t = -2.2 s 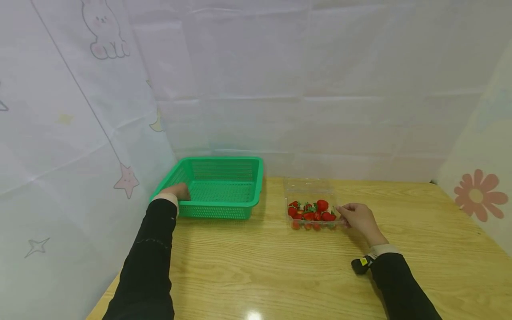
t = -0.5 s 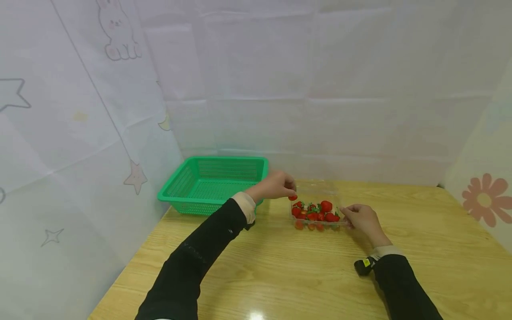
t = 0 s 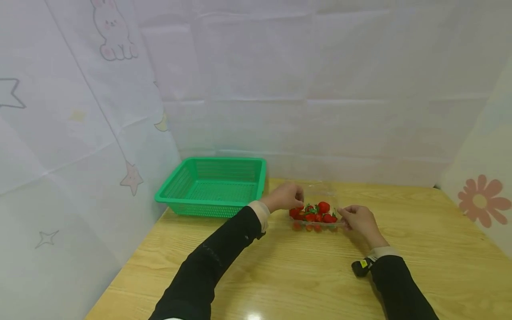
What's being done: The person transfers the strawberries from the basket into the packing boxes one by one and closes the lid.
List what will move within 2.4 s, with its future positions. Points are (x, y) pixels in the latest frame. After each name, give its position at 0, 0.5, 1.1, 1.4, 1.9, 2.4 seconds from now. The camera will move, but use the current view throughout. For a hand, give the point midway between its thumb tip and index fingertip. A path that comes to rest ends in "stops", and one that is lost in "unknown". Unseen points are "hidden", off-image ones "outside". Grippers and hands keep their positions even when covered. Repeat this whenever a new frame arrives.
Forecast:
left hand: (308, 206) (306, 212) (303, 213) (302, 211) (301, 202) (251, 180)

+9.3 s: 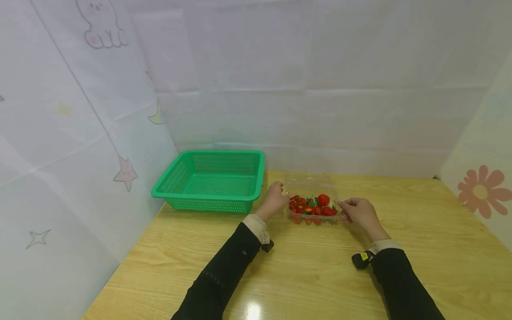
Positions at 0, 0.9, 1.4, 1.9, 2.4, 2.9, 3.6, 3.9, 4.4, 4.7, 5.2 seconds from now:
left hand: (293, 189) (292, 198) (292, 198) (293, 199) (293, 199) (293, 199) (290, 192) (293, 191) (297, 203) stops
right hand: (345, 205) (345, 205) (350, 189) (342, 186) (340, 184) (346, 176) (351, 186) (351, 190) (353, 196) (351, 201) (351, 202)

